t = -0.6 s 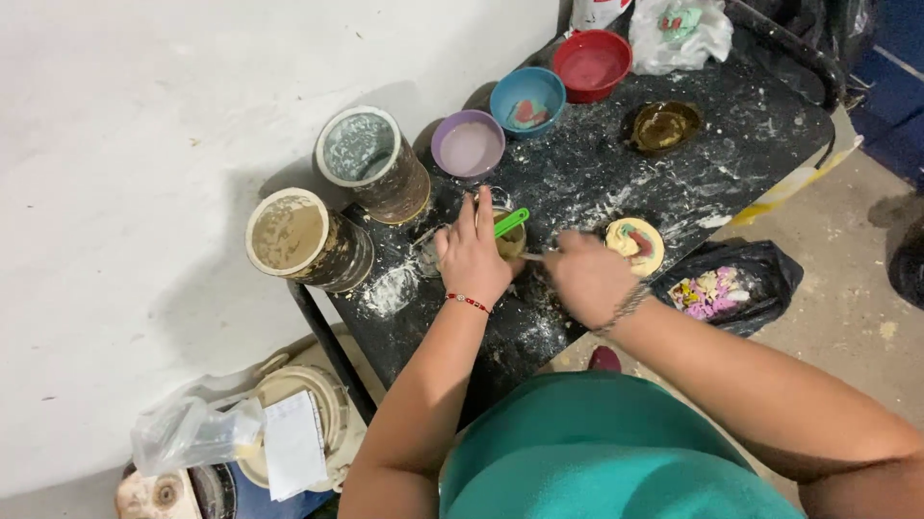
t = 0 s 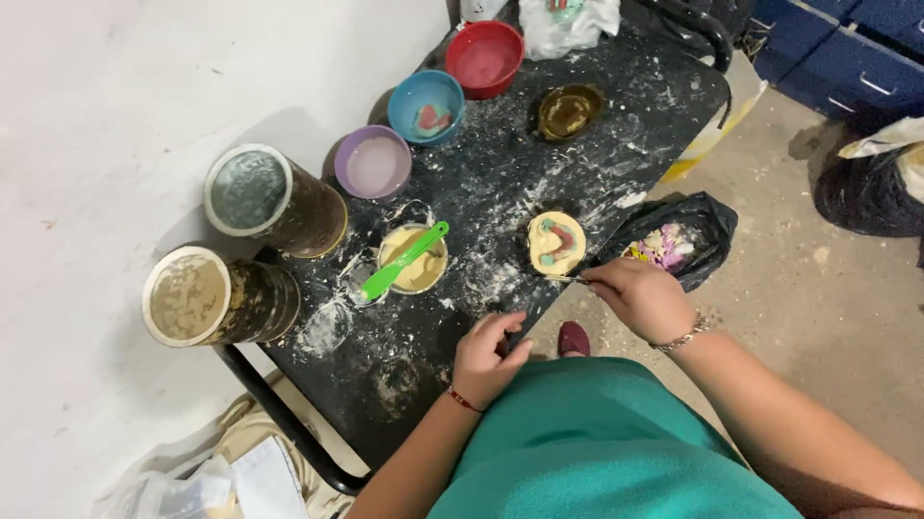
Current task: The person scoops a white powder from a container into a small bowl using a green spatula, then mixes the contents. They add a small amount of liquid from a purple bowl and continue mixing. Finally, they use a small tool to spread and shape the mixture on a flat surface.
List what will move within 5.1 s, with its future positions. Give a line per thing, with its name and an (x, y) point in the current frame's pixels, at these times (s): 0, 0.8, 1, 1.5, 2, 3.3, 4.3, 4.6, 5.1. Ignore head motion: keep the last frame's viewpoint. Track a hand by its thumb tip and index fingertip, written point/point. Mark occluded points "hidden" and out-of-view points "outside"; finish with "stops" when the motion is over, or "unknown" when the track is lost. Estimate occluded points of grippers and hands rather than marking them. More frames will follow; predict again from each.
small metal spatula tool: (575, 280) (578, 274) (581, 271) (586, 272) (602, 260) hidden (619, 264) (607, 241) (575, 207)
round dental flask with cream plaster and denture model: (556, 242) (556, 242) (556, 242) (556, 242) (556, 242) (556, 242) (557, 241) (538, 245) (528, 250)
left hand: (531, 343)/(524, 316) (525, 340)/(525, 326) (524, 339)/(525, 328) (525, 338)/(526, 329) (523, 337)/(525, 328) (434, 283)/(386, 210) (539, 235)/(524, 173) (515, 271)/(488, 216) (516, 299)/(472, 247)
right hand: (592, 286)/(585, 276) (592, 281)/(588, 270) (598, 279)/(594, 266) (601, 277)/(597, 268) (622, 268)/(620, 259) (458, 275)/(456, 271) (617, 254)/(602, 266) (609, 226)/(594, 237) (592, 221)/(588, 215)

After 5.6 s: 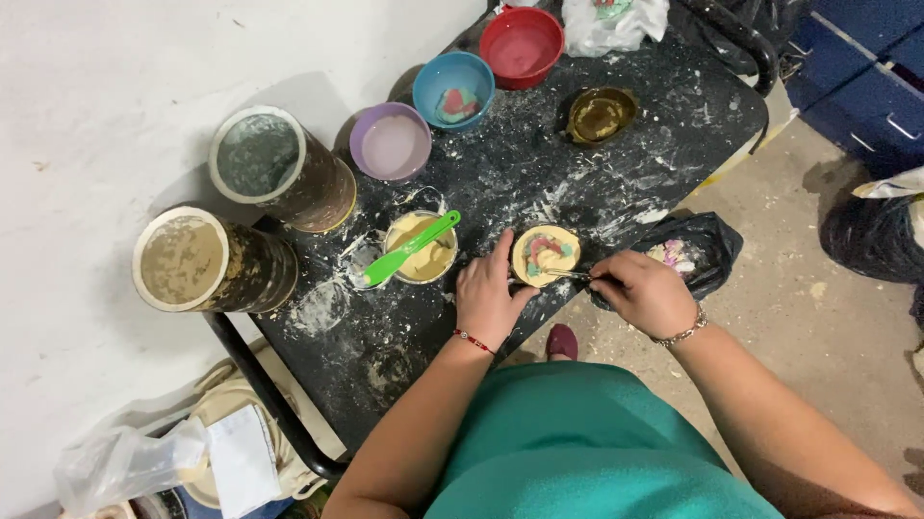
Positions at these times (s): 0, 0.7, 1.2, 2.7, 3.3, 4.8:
small metal spatula tool: (576, 274) (568, 263) (571, 261) (568, 262) (565, 258) (571, 265)
left hand: (534, 292)/(506, 230) (524, 336)/(506, 285) (520, 337)/(513, 301) (512, 338)/(508, 314) stops
right hand: (596, 287)/(596, 276) (589, 272)/(587, 263) (591, 272)/(591, 262) (583, 272)/(588, 265) (579, 270)/(583, 262) (581, 278)/(585, 269)

